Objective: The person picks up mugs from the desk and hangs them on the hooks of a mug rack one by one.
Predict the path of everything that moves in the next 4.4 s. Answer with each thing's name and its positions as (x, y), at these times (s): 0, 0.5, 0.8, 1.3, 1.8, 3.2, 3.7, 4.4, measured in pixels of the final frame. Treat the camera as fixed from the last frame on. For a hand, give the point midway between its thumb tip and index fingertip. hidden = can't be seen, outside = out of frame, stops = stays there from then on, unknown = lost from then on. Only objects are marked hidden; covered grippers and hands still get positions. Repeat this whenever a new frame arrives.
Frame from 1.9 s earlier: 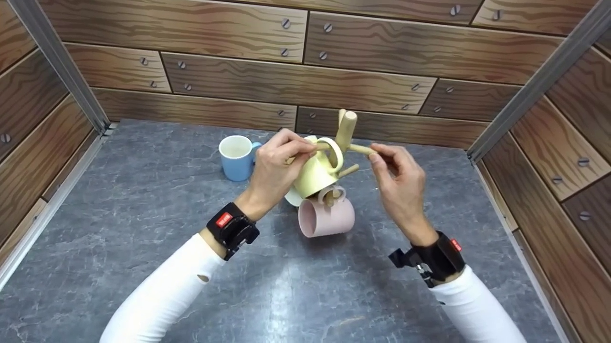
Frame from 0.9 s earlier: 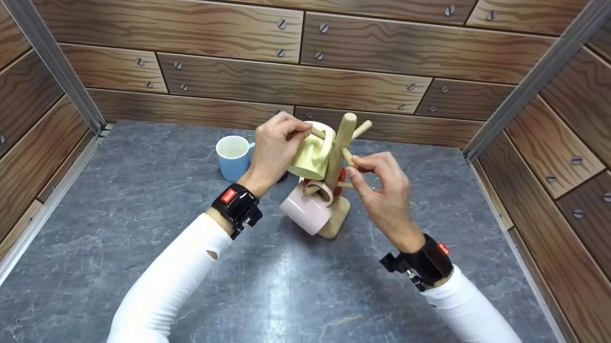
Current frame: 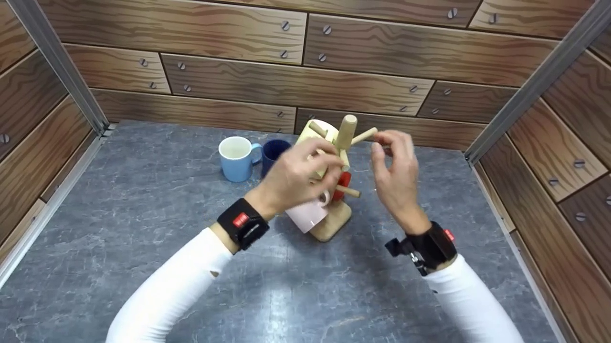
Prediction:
wooden mug rack: (338, 168) (339, 157) (326, 170) (320, 166) (324, 161) stops
left hand: (348, 170) (358, 173) (338, 166) (325, 161) (271, 154) (262, 148) (257, 150) (254, 153)
right hand: (380, 146) (378, 134) (376, 138) (372, 140) (388, 154) (393, 171) (397, 177) (399, 180)

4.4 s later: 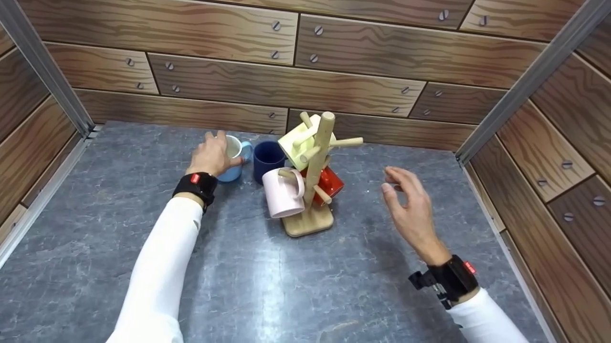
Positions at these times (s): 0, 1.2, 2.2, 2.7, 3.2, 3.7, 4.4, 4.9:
light blue mug: (230, 159) (235, 171) (279, 207) (285, 208) (286, 200) (285, 188) (287, 179) (294, 175)
left hand: (245, 155) (239, 165) (279, 194) (286, 196) (287, 187) (286, 175) (289, 163) (293, 161)
right hand: (392, 182) (388, 185) (346, 197) (330, 196) (330, 190) (329, 179) (331, 173) (335, 169)

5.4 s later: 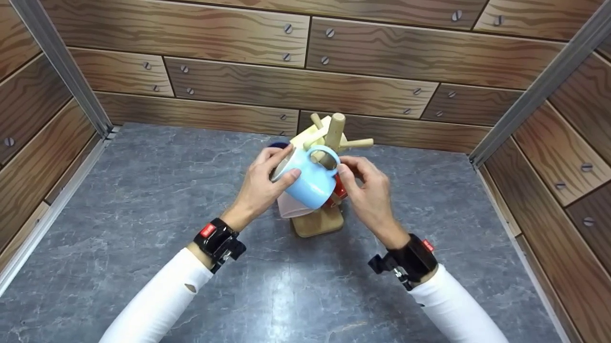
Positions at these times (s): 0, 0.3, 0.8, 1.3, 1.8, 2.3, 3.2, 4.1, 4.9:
dark blue mug: (279, 147) (279, 147) (279, 147) (279, 147) (280, 159) (284, 156) (291, 150) (292, 149) (275, 142)
left hand: (304, 164) (306, 167) (281, 159) (283, 153) (288, 153) (288, 149) (297, 152) (299, 157) (280, 139)
right hand: (346, 168) (348, 169) (356, 172) (374, 179) (379, 186) (379, 194) (380, 200) stops

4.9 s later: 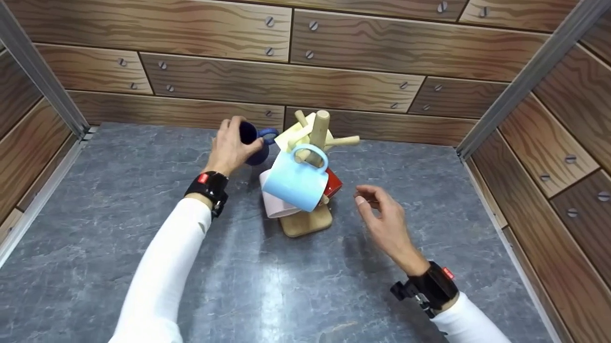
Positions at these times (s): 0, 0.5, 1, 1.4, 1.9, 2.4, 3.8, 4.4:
dark blue mug: (254, 143) (236, 148) (223, 164) (229, 191) (245, 220) (275, 249) (322, 227) (322, 223)
left hand: (265, 137) (243, 139) (226, 154) (228, 178) (245, 209) (275, 234) (317, 223) (318, 222)
right hand: (365, 197) (367, 196) (366, 201) (362, 202) (358, 205) (346, 211) (347, 203) (345, 200)

